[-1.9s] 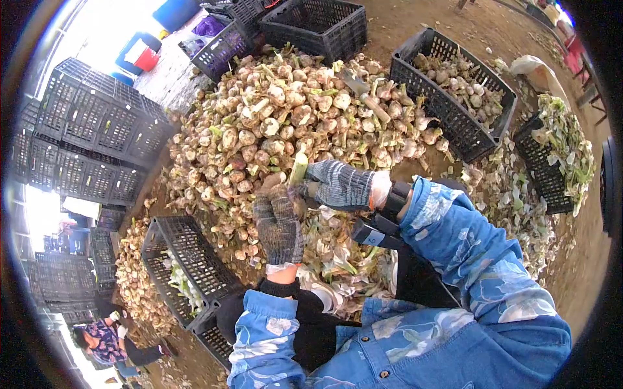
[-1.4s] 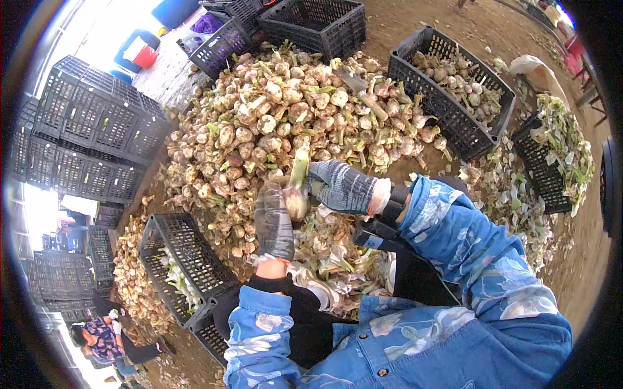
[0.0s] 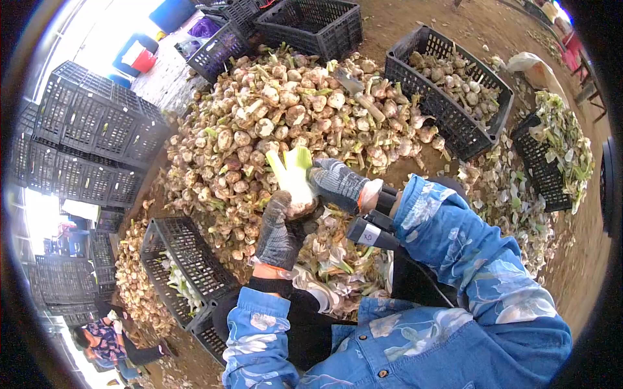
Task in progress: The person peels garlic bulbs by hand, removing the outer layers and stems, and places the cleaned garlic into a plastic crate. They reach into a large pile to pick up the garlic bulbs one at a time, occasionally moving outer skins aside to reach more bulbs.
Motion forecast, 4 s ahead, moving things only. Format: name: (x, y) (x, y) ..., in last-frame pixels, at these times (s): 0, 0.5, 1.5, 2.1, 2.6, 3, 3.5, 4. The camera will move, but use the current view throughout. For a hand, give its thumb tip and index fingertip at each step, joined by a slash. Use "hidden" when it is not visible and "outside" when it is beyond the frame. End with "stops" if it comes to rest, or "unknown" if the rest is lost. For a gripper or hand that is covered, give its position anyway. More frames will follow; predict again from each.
large garlic bulb with green stem: (298, 201) (297, 199) (263, 194) (286, 208) (283, 214) (290, 217) (288, 214) (276, 202)
left hand: (286, 194)/(303, 191) (278, 191)/(296, 183) (246, 184)/(259, 175) (265, 189)/(282, 185) (259, 190)/(269, 184) (281, 205)/(276, 189) (275, 193)/(277, 189) (253, 189)/(270, 182)
right hand: (309, 174)/(310, 175) (310, 169)/(309, 171) (316, 161)/(319, 146) (310, 230)/(309, 223) (291, 205)/(309, 214) (300, 210)/(306, 212) (304, 209)/(308, 209) (307, 176)/(307, 180)

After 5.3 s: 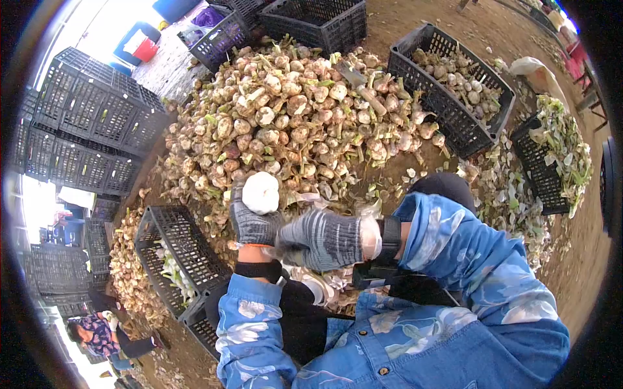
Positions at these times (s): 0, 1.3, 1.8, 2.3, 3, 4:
large garlic bulb with green stem: (260, 194) (166, 292) hidden hidden hidden hidden
small garlic bulb with green stem: hidden hidden hidden hidden (277, 178) (297, 178)
left hand: (242, 184)/(256, 178) (156, 280)/(156, 273) (211, 283)/(206, 279) (271, 190)/(261, 180) (285, 174)/(276, 163) (278, 167)/(292, 166)
right hand: (288, 247)/(286, 242) (325, 222)/(331, 213) (325, 228)/(325, 223) (315, 226)/(316, 218) (295, 191)/(297, 180) (311, 174)/(308, 171)

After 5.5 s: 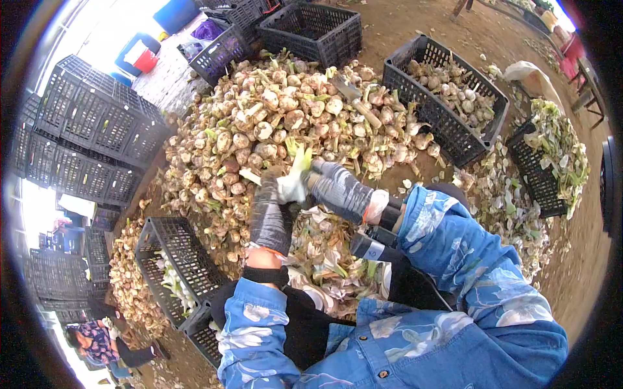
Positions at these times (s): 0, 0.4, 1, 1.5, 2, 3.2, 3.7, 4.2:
small garlic bulb with green stem: (289, 190) (264, 197) (281, 198) (286, 197) (285, 184) (272, 194) (146, 265) hidden
left hand: (268, 176)/(284, 175) (241, 181)/(257, 177) (268, 176)/(280, 180) (273, 178)/(277, 172) (266, 173)/(280, 170) (254, 176)/(273, 176) (133, 254)/(145, 253) (201, 244)/(201, 246)
right hand: (307, 174)/(299, 176) (299, 194)/(306, 186) (292, 194)/(299, 198) (293, 198)/(301, 203) (300, 180)/(306, 178) (293, 225)/(286, 214) (309, 244)/(318, 234) (301, 250)/(301, 239)

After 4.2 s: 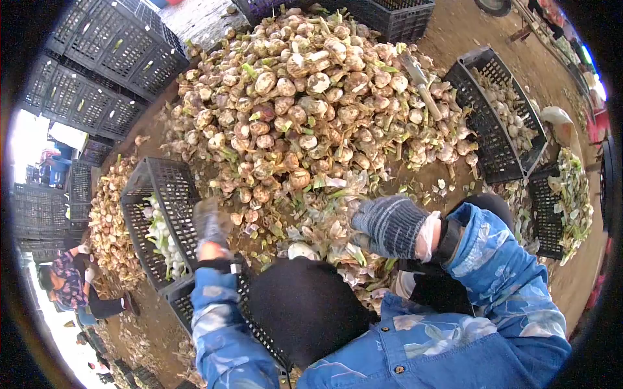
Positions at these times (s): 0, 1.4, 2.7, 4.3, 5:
garlic bulb with short stem: hidden (386, 175) (356, 182) (342, 162) (356, 174)
left hand: (211, 202)/(209, 204) (378, 167)/(365, 151) (360, 170)/(360, 161) (296, 175)/(313, 165) (346, 160)/(361, 151)
right hand: (366, 239)/(366, 225) (396, 161)/(392, 170) (392, 169)/(384, 162) (393, 154)/(387, 147) (381, 153)/(365, 151)

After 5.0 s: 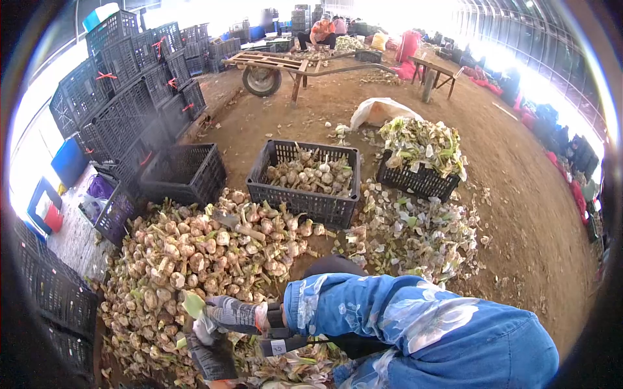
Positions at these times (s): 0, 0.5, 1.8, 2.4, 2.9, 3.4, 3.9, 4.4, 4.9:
garlic bulb with short stem: (205, 330) (192, 342) (206, 338) (198, 344) hidden hidden hidden hidden hidden
small brownish garlic bulb: hidden hidden hidden hidden (216, 388) (216, 388) (203, 371) (191, 345) (206, 332)
left hand: (195, 327)/(202, 316) (176, 338)/(182, 330) (181, 331)/(194, 327) (170, 338)/(178, 332) unknown
right hand: (203, 314)/(200, 316) (224, 338)/(227, 327) (213, 320)/(216, 319) (212, 342)/(222, 335) (230, 351)/(225, 346) (235, 355)/(227, 348) (227, 358)/(228, 352) (203, 348)/(204, 340) (204, 329)/(215, 331)

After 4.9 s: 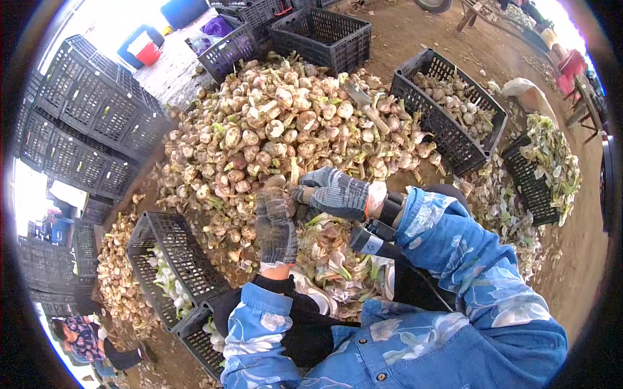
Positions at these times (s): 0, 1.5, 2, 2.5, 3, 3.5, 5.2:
small brownish garlic bulb: (291, 197) (293, 195) (295, 196) (293, 199) (291, 202) (289, 207) (275, 197)
left hand: (276, 194)/(280, 182) (276, 188)/(292, 184) (283, 184)/(295, 184) (297, 188)/(292, 185) (295, 192)/(293, 190) (282, 191)/(290, 190) (255, 189)/(269, 190)
right hand: (293, 193)/(301, 200) (305, 186)/(309, 188) (307, 180)/(308, 182) (307, 187)/(311, 183) (308, 191)/(308, 189) (305, 189)/(304, 188) (301, 183)/(293, 194)

